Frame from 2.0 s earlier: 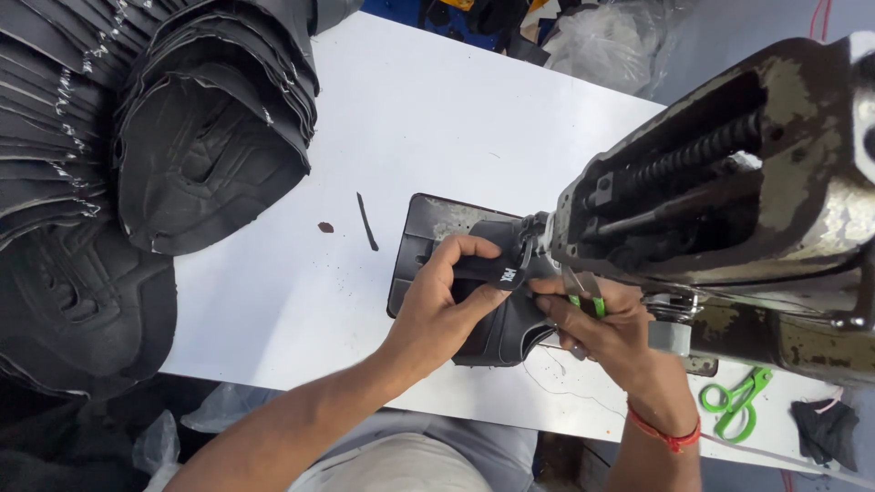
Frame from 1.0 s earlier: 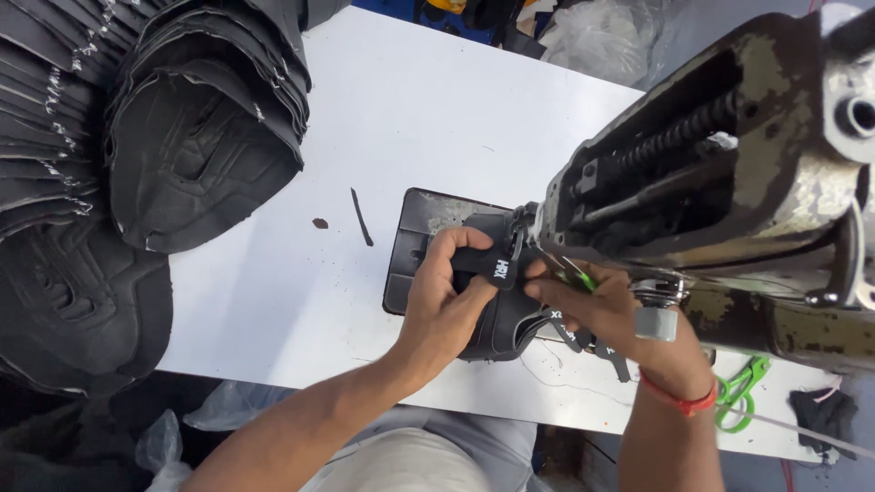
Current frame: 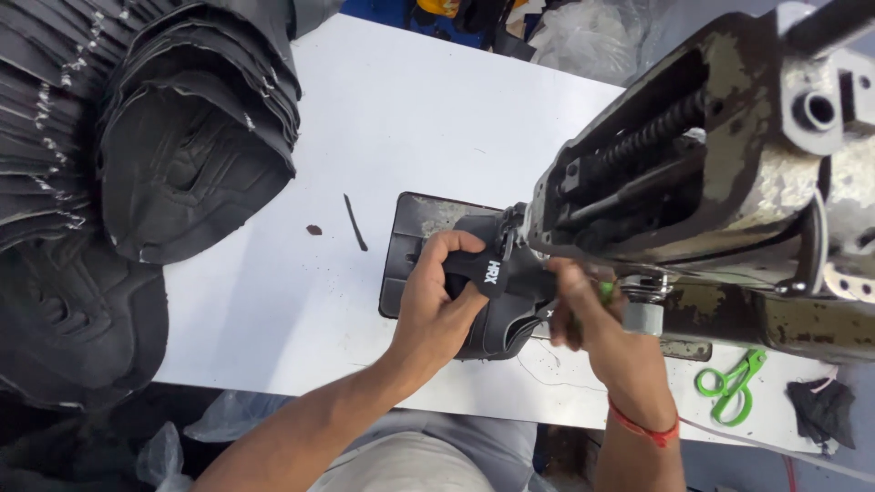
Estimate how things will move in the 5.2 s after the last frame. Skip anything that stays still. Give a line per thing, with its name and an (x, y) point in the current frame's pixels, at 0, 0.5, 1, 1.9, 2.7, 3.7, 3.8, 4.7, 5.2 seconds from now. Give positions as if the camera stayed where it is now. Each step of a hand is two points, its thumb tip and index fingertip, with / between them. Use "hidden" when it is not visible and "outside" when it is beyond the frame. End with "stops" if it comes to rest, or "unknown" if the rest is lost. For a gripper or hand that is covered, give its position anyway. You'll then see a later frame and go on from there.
black shoe upper with HRX logo: (492, 288) (495, 292) (495, 292) (485, 285) (481, 275) (482, 253) (484, 253) (475, 229) (476, 231)
green-handled thread snips: (602, 288) (596, 294) (598, 299) (571, 290) (571, 279) (529, 356) (527, 361) (546, 314) (558, 314)
left hand: (496, 276)/(481, 251) (504, 280)/(486, 256) (503, 282)/(486, 255) (466, 258)/(486, 268) (485, 262)/(481, 255) (486, 272)/(481, 234) (487, 273)/(482, 232) (494, 247)/(486, 208) (486, 245)/(474, 209)
right hand: (567, 271)/(552, 265) (550, 288)/(549, 282) (563, 283)/(555, 287) (520, 283)/(531, 260) (519, 278)/(522, 284) (496, 331)/(510, 296) (494, 334)/(508, 297) (517, 291)/(524, 257) (520, 287)/(525, 256)

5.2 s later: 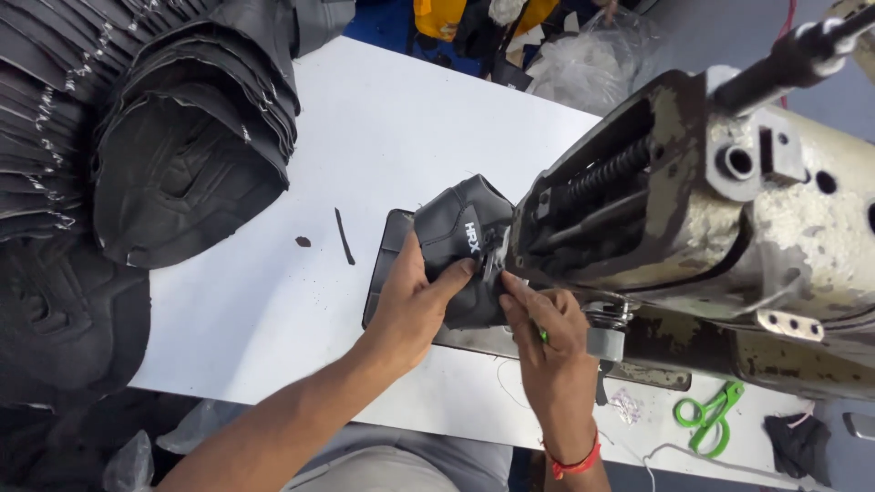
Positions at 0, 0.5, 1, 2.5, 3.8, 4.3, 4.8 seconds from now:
black shoe upper with HRX logo: (465, 246) (450, 253) (454, 279) (447, 264) (462, 217) stops
black shoe upper with pull strap: (186, 180) (186, 180) (186, 180) (186, 180) (223, 181) (197, 194) (330, 330)
green-handled thread snips: (540, 331) (559, 353) hidden hidden hidden (610, 379) (579, 401)
left hand: (469, 262)/(459, 226) (444, 277)/(437, 324) (456, 249)/(456, 201) (464, 252)/(486, 227) (215, 134)/(173, 87) (144, 187)/(101, 165) (332, 316)/(308, 270)
right hand: (504, 303)/(508, 273) (520, 312)/(529, 281) (510, 325)/(499, 285) (508, 312)/(498, 283) (577, 346)/(599, 337) (595, 365)/(603, 353) (549, 389)/(545, 372)

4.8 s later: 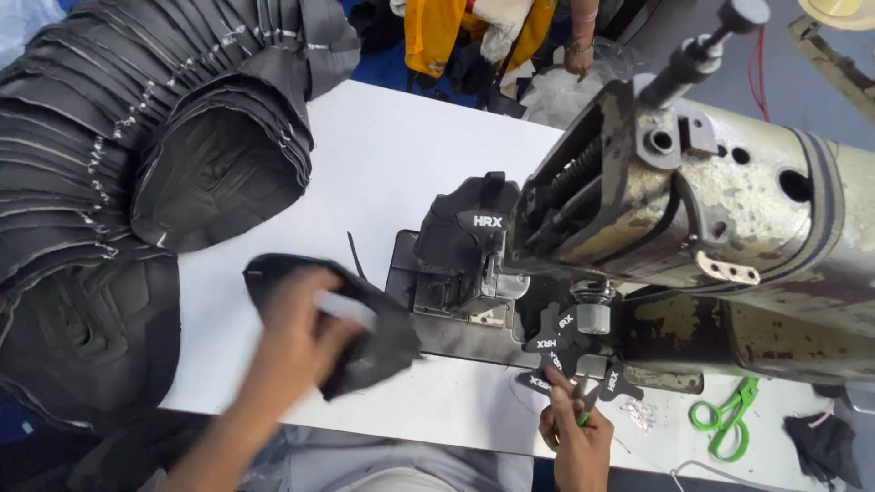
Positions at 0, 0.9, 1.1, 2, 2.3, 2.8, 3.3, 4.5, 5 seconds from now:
black shoe upper with pull strap: (349, 325) (494, 407) (489, 397) (502, 394) (500, 391) (490, 394) (486, 393) (488, 393) (481, 399)
black HRX logo patch: (544, 384) (591, 373) (609, 368) (504, 417) (502, 414) (494, 398) (491, 398) (490, 399) (481, 406)
green-handled thread snips: (585, 400) (626, 414) (642, 407) (572, 430) (571, 424) (572, 373) (569, 374) (566, 374) (564, 381)
left hand: (349, 318)/(326, 277) (469, 431)/(462, 366) (480, 415)/(467, 369) (507, 405)/(495, 381) (503, 399)/(493, 378) (496, 380)/(487, 361) (489, 380)/(479, 366) (489, 377)/(478, 370) (479, 386)/(466, 376)
right hand: (555, 390)/(550, 375) (579, 411)/(584, 401) (591, 387)/(596, 374) (518, 419)/(529, 414) (517, 411)/(527, 411) (518, 387)/(535, 341) (512, 390)/(536, 355) (508, 393)/(538, 356) (511, 410)/(537, 352)

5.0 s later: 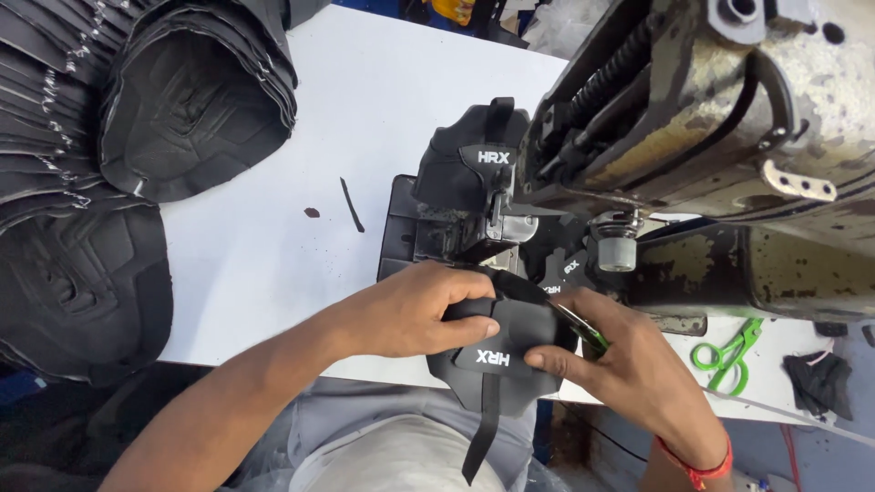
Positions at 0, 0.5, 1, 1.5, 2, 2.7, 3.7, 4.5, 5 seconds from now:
black shoe upper with pull strap: (498, 344) (499, 306) (493, 263) (500, 263) (490, 243) (496, 237) (486, 227) (491, 207) (494, 199)
black HRX logo patch: (494, 353) (493, 303) (489, 260) (493, 260) (482, 230) (490, 221) (484, 200) (483, 187) (487, 178)
green-handled thread snips: (582, 328) (583, 279) hidden hidden hidden (576, 236) (566, 244) hidden hidden
left hand: (493, 332)/(478, 322) (493, 276)/(478, 278) (490, 227)/(490, 232) (479, 245)/(491, 233) (470, 209)/(479, 200) (503, 229)/(474, 186) (486, 206)/(480, 163) (482, 203)/(457, 176) (484, 194)/(466, 162)
right hand: (525, 357)/(552, 299) (524, 305)/(564, 254) (530, 261)/(545, 242) (524, 256)/(540, 225) (520, 238)/(529, 214) (554, 249)/(521, 222) (540, 229)/(552, 218) (575, 223)/(572, 200) (579, 226)/(575, 209)

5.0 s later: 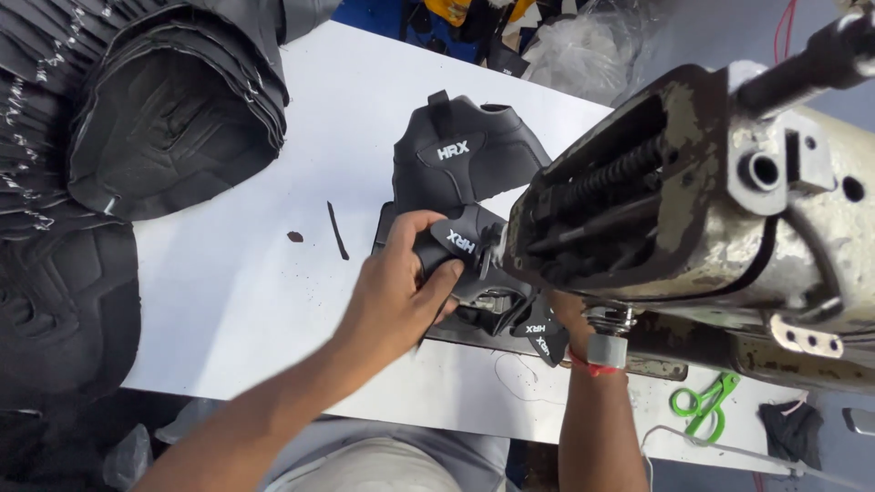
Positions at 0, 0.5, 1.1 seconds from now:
black shoe upper with HRX logo: (462, 153) (477, 172) (425, 221)
black shoe upper with pull strap: (468, 262) (459, 278) (457, 312)
black HRX logo patch: (462, 241) (452, 248) (462, 286)
left hand: (455, 263)/(440, 225) (458, 211)/(432, 225) (401, 251)/(379, 237)
right hand: (559, 277)/(557, 259) (569, 282)/(563, 268) (559, 376)/(581, 359)

